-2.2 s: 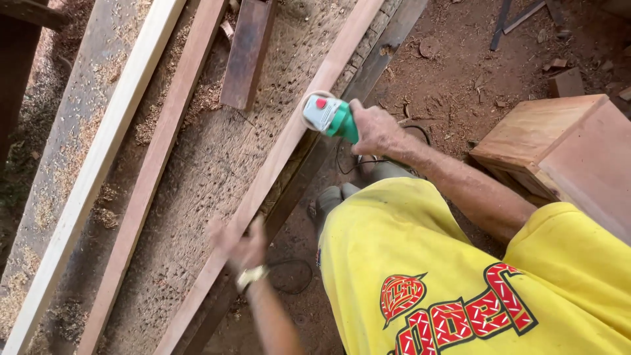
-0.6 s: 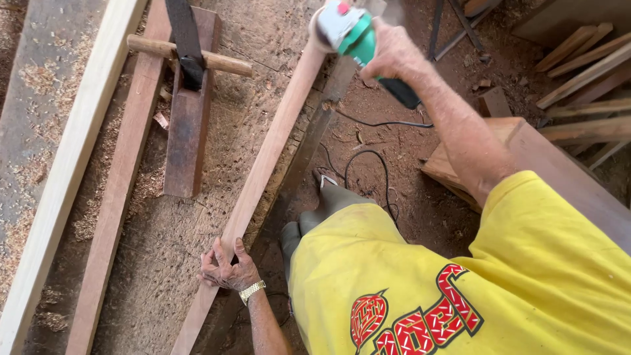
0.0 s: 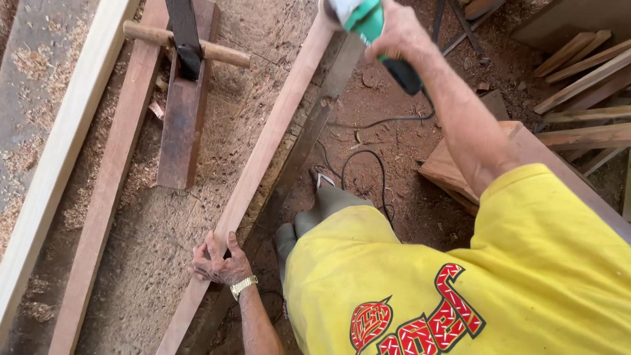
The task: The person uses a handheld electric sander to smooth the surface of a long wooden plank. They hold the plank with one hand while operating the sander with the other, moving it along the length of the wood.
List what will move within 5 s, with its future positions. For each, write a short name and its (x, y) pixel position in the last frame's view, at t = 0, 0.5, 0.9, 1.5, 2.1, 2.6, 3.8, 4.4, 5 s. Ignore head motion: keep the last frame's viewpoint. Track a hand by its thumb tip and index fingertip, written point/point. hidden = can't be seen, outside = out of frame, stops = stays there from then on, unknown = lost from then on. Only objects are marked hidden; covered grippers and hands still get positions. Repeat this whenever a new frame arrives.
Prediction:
green and grey electric sander: (369, 24) (328, 93) (296, 160) (339, 85) (422, 97) (393, 181) (284, 222) (338, 123) (390, 35)
long reddish wooden plank: (252, 173) (245, 193) (238, 208) (247, 184) (250, 233) (232, 260) (238, 250) (262, 200) (267, 182)
left hand: (232, 232)/(212, 233) (233, 234)/(210, 236) (232, 235)/(212, 238) (230, 237)/(210, 240) (242, 279)/(203, 287) (245, 274)/(212, 285) (231, 278)/(219, 291) (235, 275)/(223, 288) (234, 274)/(221, 290)
right hand: (378, 57)/(382, 8) (342, 122)/(339, 84) (318, 181)/(307, 148) (346, 117)/(348, 76) (408, 118)/(417, 72) (388, 206)/(396, 160) (301, 239)/(294, 213) (350, 151)/(349, 117) (377, 51)/(379, 6)

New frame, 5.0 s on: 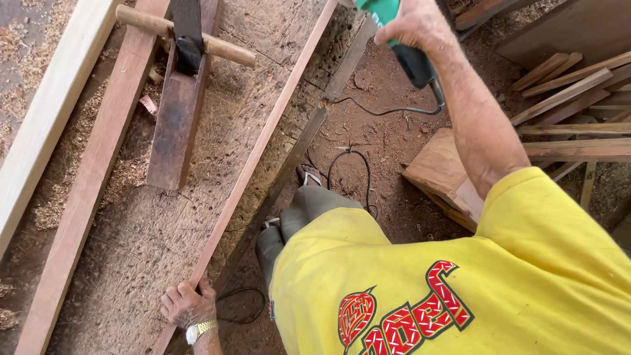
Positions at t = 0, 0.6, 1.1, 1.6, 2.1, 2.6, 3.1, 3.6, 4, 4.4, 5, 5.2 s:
green and grey electric sander: (396, 28) (341, 87) (267, 189) (252, 239) (210, 335) (191, 344) (229, 276) (293, 144) (334, 84) (283, 170) (207, 272) (181, 309)
long reddish wooden plank: (246, 174) (210, 241) (191, 279) (175, 345) (171, 344) (168, 318) (184, 308) (216, 238) (219, 244) (189, 282) (146, 329) (135, 348)
left hand: (204, 271)/(188, 288) (195, 279)/(182, 296) (199, 275)/(184, 289) (188, 337)/outside (182, 323)/(167, 339) (170, 328)/(156, 347) (174, 338)/outside (180, 340)/outside (181, 349)/outside (175, 338)/outside (168, 309)/(152, 328) (149, 334)/(139, 342)
right hand: (380, 44)/outside (343, 112)/(350, 64) (284, 213)/(277, 177) (270, 261)/(261, 228) (235, 347)/(217, 322) (224, 353)/(203, 331) (257, 292)/(244, 266) (310, 174)/(308, 132) (334, 110)/(345, 65) (290, 193)/(288, 155) (224, 295)/(217, 260) (203, 327)/(192, 298)

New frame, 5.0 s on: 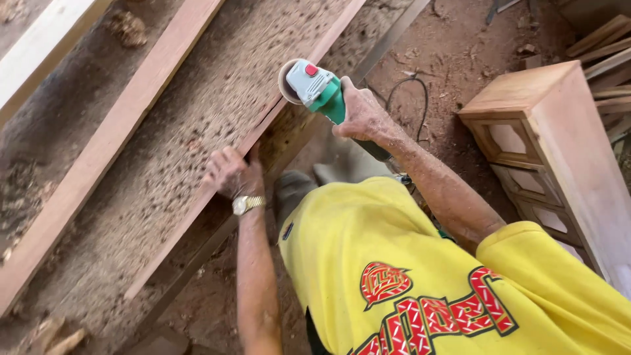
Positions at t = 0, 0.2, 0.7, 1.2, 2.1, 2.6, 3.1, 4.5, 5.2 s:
green and grey electric sander: (329, 100) (292, 126) (289, 184) (292, 193) (282, 157) (330, 106) (326, 118) (475, 38) (370, 118)
long reddish wooden plank: (264, 122) (239, 143) (230, 173) (251, 142) (260, 124) (269, 121) (330, 63) (347, 54) (352, 44)
left hand: (254, 141)/(232, 153) (219, 164)/(210, 165) (189, 235)/(170, 240) (231, 181)/(202, 176) (222, 177)/(213, 169) (223, 181)/(210, 176) (258, 145)/(238, 149) (248, 154)/(229, 157) (255, 148)/(224, 125)
right hand: (337, 129)/(343, 92) (305, 153)/(307, 118) (303, 209)/(302, 175) (294, 219)/(299, 183) (297, 183)/(298, 148) (331, 134)/(345, 99) (339, 146)/(344, 115) (455, 36)/outside (355, 153)/(366, 109)

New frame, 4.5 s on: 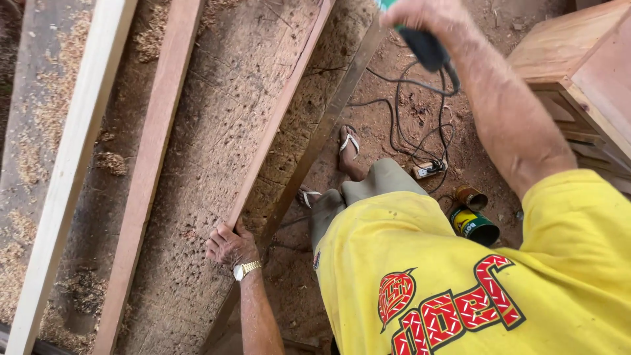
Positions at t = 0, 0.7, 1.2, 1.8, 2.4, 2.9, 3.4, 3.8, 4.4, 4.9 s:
green and grey electric sander: (414, 35) (304, 188) (320, 195) (351, 176) (367, 163) (368, 164) (364, 162) (354, 166) stops
long reddish wooden plank: (280, 110) (267, 117) (255, 126) (283, 133) (288, 114) (290, 108) (284, 113) (291, 120) (290, 131) (292, 133)
left hand: (237, 218)/(222, 225) (239, 213)/(204, 207) (228, 225)/(199, 222) (238, 247)/(232, 246) (244, 243)/(221, 228) (250, 236)/(223, 224) (246, 232)/(220, 228) (256, 237)/(233, 230) (246, 242)/(230, 239) (248, 243)/(231, 239)
right hand: (387, 45)/outside (300, 224)/(298, 178) (306, 214)/(312, 186) (336, 194)/(342, 167) (353, 180)/(360, 156) (353, 181)/(358, 157) (350, 181)/(352, 155) (341, 184)/(345, 162) stops

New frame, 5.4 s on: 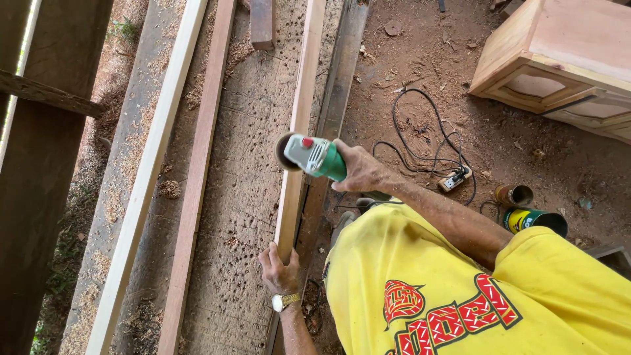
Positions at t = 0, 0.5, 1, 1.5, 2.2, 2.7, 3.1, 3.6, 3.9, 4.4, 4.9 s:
green and grey electric sander: (327, 162) (316, 187) (316, 197) (323, 197) (320, 208) (322, 206) (322, 213) (318, 231) (308, 236) (305, 225) (321, 119)
long reddish wooden plank: (301, 122) (298, 135) (296, 141) (290, 141) (287, 148) (277, 166) (277, 186) (281, 182) (279, 183) (279, 175) (284, 167)
left hand: (289, 248)/(271, 243) (281, 252)/(274, 254) (281, 245)/(272, 252) (277, 252)/(266, 255) (277, 247)/(265, 251) (280, 251)/(253, 247) (276, 262)/(258, 256) (285, 236)/(266, 224) (279, 230)/(266, 223) (287, 229)/(268, 221) (282, 231)/(272, 220)
right hand: (334, 185)/(328, 151) (326, 212)/(318, 181) (331, 218)/(318, 188) (337, 216)/(328, 188) (338, 226)/(326, 198) (335, 228)/(326, 198) (332, 240)/(320, 205) (332, 252)/(317, 221) (324, 254)/(309, 225) (324, 242)/(313, 214) (330, 144)/(322, 106)

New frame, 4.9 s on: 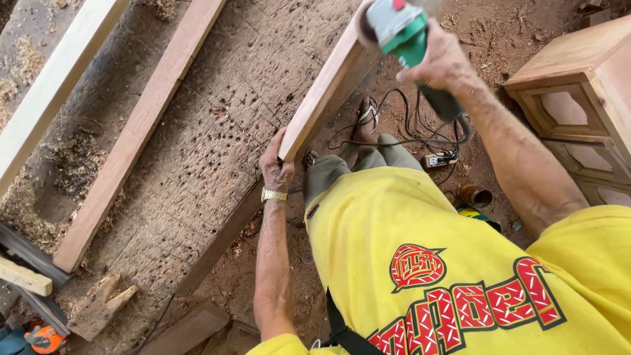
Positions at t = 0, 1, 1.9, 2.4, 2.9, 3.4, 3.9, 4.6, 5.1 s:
green and grey electric sander: (409, 44) (346, 138) (365, 74) outside (501, 101) (393, 147) (240, 202) (335, 114) outside
long reddish wooden plank: (329, 75) (263, 131) (289, 114) (303, 105) (249, 162) (193, 202) (195, 206) (262, 131) hidden
left hand: (288, 143)/(284, 125) (242, 173)/(225, 170) (240, 183)/(229, 181) (233, 200)/(223, 194) (164, 288)/(159, 299) (176, 225)/(164, 214) (183, 220)/(178, 210) (190, 254)/(178, 234) unknown
right hand: (401, 80)/(419, 31) (351, 170)/(360, 129) (373, 108)/(384, 70) outside (477, 121)/(506, 86) (379, 181)/(402, 128) (268, 221)/(258, 191) (351, 149)/(357, 115) (495, 24)/outside

